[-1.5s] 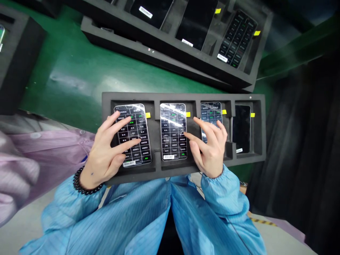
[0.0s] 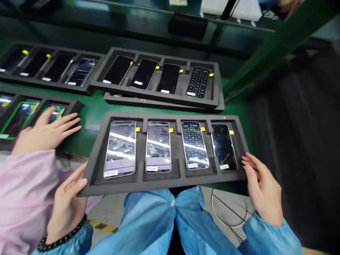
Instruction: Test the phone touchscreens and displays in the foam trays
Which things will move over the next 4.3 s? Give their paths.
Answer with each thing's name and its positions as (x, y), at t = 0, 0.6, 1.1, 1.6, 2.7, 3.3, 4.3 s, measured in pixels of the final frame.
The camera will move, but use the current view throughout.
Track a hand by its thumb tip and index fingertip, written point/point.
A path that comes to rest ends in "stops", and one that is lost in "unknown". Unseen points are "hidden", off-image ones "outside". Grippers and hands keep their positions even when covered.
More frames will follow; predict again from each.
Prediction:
black foam tray with four phones: (171, 151) (165, 144) stops
left hand: (92, 173)/(91, 160) (141, 156)/(137, 143) (144, 152)/(142, 139) (144, 153)/(143, 140) (144, 155)/(142, 138) (144, 156)/(143, 139) (141, 163)/(143, 152)
right hand: (246, 165)/(245, 153) (201, 144)/(197, 135) (202, 144)/(198, 138) (213, 145)/(207, 138) (235, 161)/(227, 152) (241, 156)/(231, 146) (239, 154)/(235, 144)

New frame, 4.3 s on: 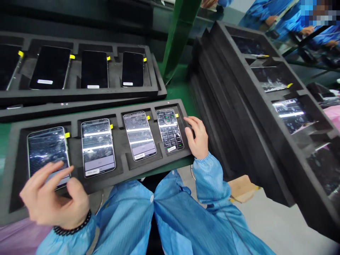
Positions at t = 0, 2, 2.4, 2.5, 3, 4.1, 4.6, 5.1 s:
black foam tray with four phones: (112, 145) outside hidden hidden hidden hidden hidden hidden
black foam tray with four phones: (284, 101) (284, 101) (284, 101) (284, 101) (264, 102) hidden (146, 178) (122, 165)
left hand: (80, 179)/(74, 166) outside (149, 73)/(149, 53) (174, 87)/(176, 61) (240, 112)/(264, 104) unknown
right hand: (186, 128)/(182, 121) outside unknown

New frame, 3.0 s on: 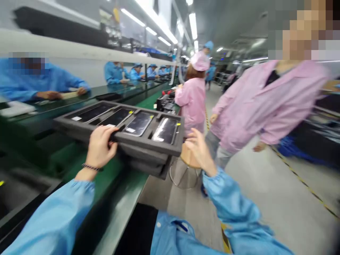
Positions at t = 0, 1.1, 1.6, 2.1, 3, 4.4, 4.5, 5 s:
black foam tray with four phones: (126, 124) hidden outside outside outside outside stops

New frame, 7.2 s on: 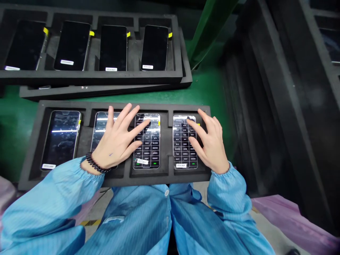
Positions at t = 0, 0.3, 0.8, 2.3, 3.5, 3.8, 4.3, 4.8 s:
left hand: (141, 140)/(150, 121) (128, 137)/(137, 113) (136, 132)/(140, 117) (143, 148)/(149, 130) (137, 159)/(143, 140) (146, 161)/(153, 141) (134, 169)/(144, 149) (143, 171)/(154, 152)
right hand: (189, 136)/(187, 122) (202, 135)/(198, 122) (190, 128)/(185, 119) (187, 147)/(182, 136) (186, 160)/(181, 148) (180, 157)/(175, 143) (197, 159)/(190, 149) (183, 166)/(178, 154)

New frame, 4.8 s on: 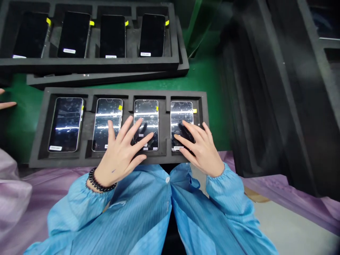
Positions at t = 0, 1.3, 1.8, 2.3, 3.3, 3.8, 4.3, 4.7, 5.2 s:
left hand: (144, 151)/(153, 134) (146, 174)/(153, 149) (144, 175)/(155, 145) unknown
right hand: (181, 147)/(176, 136) (201, 155)/(191, 150) (194, 156)/(185, 150) outside/(140, 220) (195, 141)/(192, 127) (188, 108)/(183, 106) (178, 110)/(174, 106) (177, 111)/(174, 106) (195, 111)/(191, 107)

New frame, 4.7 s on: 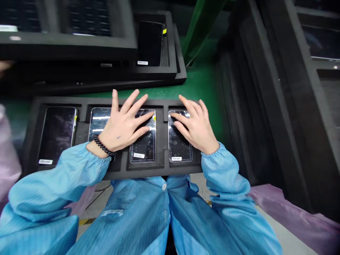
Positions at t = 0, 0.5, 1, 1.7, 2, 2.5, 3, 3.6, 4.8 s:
left hand: (149, 125)/(154, 113) (137, 128)/(139, 115) (141, 128)/(140, 113) (132, 146)/(134, 136) (148, 129)/(151, 115) (139, 129)/(138, 116) (151, 126)/(151, 113) (139, 138)/(143, 117) (139, 127)/(139, 113)
right hand: (175, 122)/(171, 116) (192, 122)/(188, 116) (193, 120)/(190, 113) (199, 129)/(196, 123) (189, 124)/(183, 117) (190, 124)/(185, 117) (183, 122)/(177, 116) (185, 144)/(178, 135) (175, 125)/(170, 117)

